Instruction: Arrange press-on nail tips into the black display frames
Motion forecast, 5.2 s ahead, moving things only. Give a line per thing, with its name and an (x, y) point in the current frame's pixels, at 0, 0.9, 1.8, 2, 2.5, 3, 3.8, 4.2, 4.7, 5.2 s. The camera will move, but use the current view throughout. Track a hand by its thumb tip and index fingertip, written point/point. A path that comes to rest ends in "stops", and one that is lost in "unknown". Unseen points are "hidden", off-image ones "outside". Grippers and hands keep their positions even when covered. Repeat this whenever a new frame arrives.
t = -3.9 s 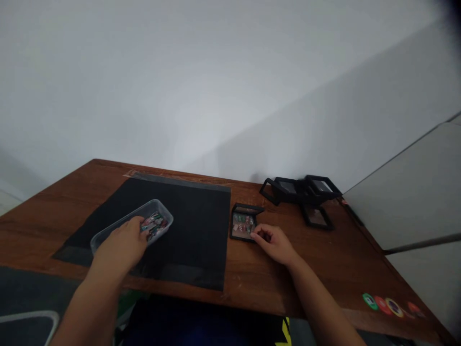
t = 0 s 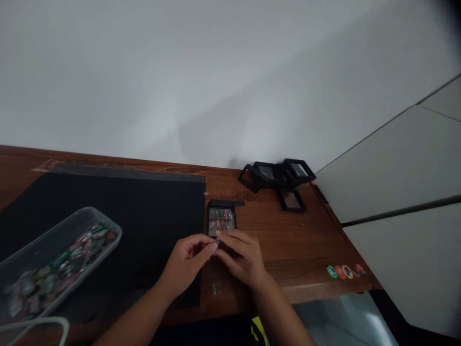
shiny silver nail tip: (218, 240) (242, 223) (231, 228) stops
left hand: (217, 244)/(218, 249) (219, 259)/(218, 256) (216, 275)/(216, 266) (213, 279)/(213, 268) (208, 275)/(210, 275) (208, 274)/(207, 275) (208, 269)/(209, 274) (207, 276)/(210, 275) (202, 266)/(202, 269) (199, 266)/(206, 262)
right hand: (216, 250)/(213, 234) (233, 228)/(239, 218) (228, 232)/(232, 222) (231, 230)/(233, 222) (235, 231)/(231, 223) (232, 230)/(233, 222) (233, 227)/(232, 223) (239, 222)/(236, 222) (257, 202)/(259, 190) (235, 205)/(229, 201)

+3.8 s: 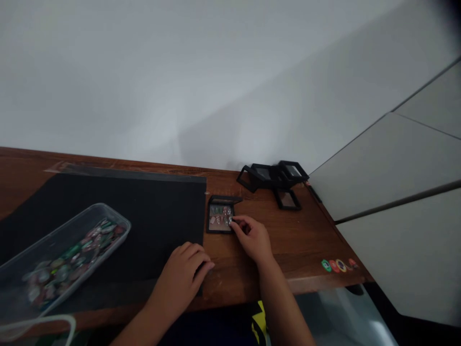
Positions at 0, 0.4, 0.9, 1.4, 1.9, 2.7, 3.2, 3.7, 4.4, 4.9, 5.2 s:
black display frame filled with nail tips: (221, 216) (221, 216) (221, 216) (221, 217) (218, 213) (216, 215) (217, 215) (220, 216) (223, 214) (267, 211) (309, 228)
left hand: (210, 261)/(210, 267) (209, 268)/(211, 267) (204, 258)/(204, 262) (202, 258)/(207, 255) (204, 258)/(209, 257) stops
right hand: (233, 223)/(232, 220) (238, 218)/(235, 219) (254, 197)/(256, 187) (234, 202)/(229, 198) (226, 218)/(224, 219) (211, 224)/(218, 197) (211, 226)/(217, 198) (216, 233)/(221, 199) (217, 235)/(225, 197) (259, 228)/(276, 194) (300, 236)/(318, 213)

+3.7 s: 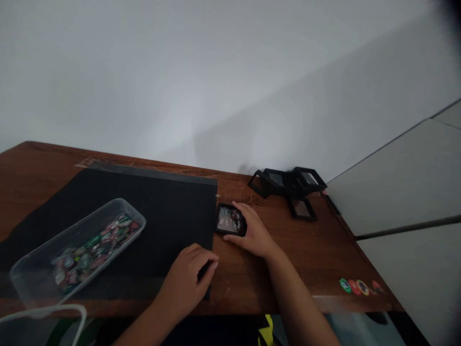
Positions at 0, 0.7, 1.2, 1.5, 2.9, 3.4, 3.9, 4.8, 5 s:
black display frame filled with nail tips: (230, 220) (233, 219) (281, 219) (326, 242) (313, 239) stops
empty black display frame: (259, 184) (259, 184) (259, 184) (259, 184) (259, 184) (259, 184) (259, 184) (256, 191) (241, 197)
left hand: (213, 263)/(218, 264) (215, 264)/(218, 267) (212, 263)/(218, 265) (214, 264)/(219, 264) (114, 234)/(101, 224) (147, 238)/(128, 229) (182, 252)/(184, 242) (197, 236)/(197, 228) (227, 229)/(208, 200)
right hand: (226, 237)/(232, 203) (227, 239)/(236, 201) (272, 236)/(292, 202) (317, 250)/(338, 226) unknown

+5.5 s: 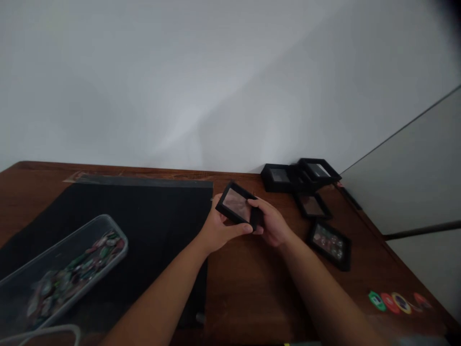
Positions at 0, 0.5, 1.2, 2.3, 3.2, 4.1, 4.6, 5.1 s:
empty black display frame: (238, 207) (237, 210) (234, 212) (237, 219) (233, 214) (238, 214) (243, 218) (245, 220)
left hand: (252, 230)/(239, 198) (233, 216)/(234, 201) (242, 230)/(219, 190) (243, 231)/(242, 201) (243, 231)/(222, 196) (244, 223)/(230, 201) (251, 232)/(233, 204) (242, 216)/(232, 205)
right hand: (246, 200)/(248, 207) (243, 204)/(245, 217) (250, 222)/(226, 200) (240, 243)/(241, 186) (245, 214)/(231, 208) (241, 213)/(237, 222) (242, 218)/(253, 230) (243, 222)/(257, 232)

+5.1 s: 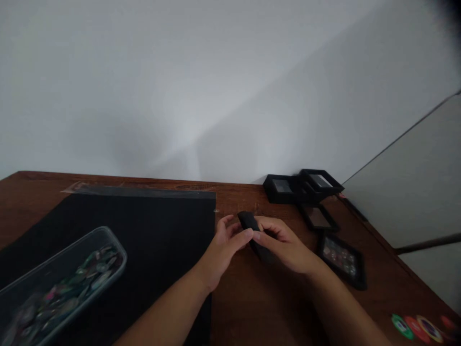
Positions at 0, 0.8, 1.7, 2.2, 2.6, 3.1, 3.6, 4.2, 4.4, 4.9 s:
empty black display frame: (252, 233) (251, 234) (246, 237) (239, 230) (245, 239) (246, 242) (251, 240) (249, 235) (252, 240) (250, 234)
left hand: (250, 227)/(238, 216) (254, 239)/(238, 215) (254, 247)/(239, 211) (250, 244)/(233, 209) (257, 249)/(238, 219) (257, 253)/(240, 218) (254, 253)/(238, 214) (241, 241)/(242, 225) (242, 247)/(243, 225) (238, 247)/(241, 232)
right hand: (252, 234)/(266, 245) (253, 247)/(266, 255) (261, 229)/(256, 244) (246, 255)/(252, 252) (258, 252)/(261, 248) (259, 259)/(260, 249) (265, 246)/(267, 241) (265, 224)/(253, 215) (262, 219)/(252, 207) (261, 206)/(256, 201)

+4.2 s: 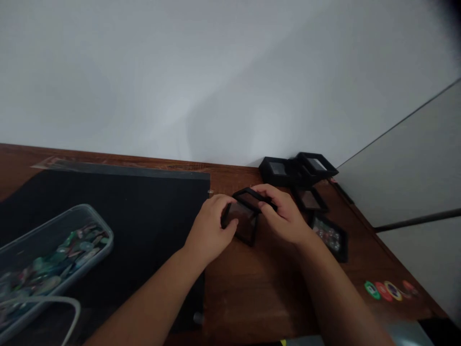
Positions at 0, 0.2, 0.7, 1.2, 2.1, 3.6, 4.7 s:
empty black display frame: (245, 214) (247, 219) (245, 214) (245, 216) (240, 220) (240, 224) (238, 225)
pale pink nail tip: hidden hidden hidden hidden hidden (210, 200) (230, 223)
left hand: (236, 220)/(238, 205) (236, 226)/(238, 205) (233, 226)/(236, 212) (222, 227)/(211, 186) (71, 251)/(83, 243) (210, 202)/(188, 192) (230, 225)/(235, 224)
right hand: (261, 203)/(249, 195) (259, 199)/(249, 187) (258, 186)/(253, 182) (254, 192)/(249, 183) (251, 193)/(246, 184) (246, 201)/(242, 187) (245, 203)/(240, 188)

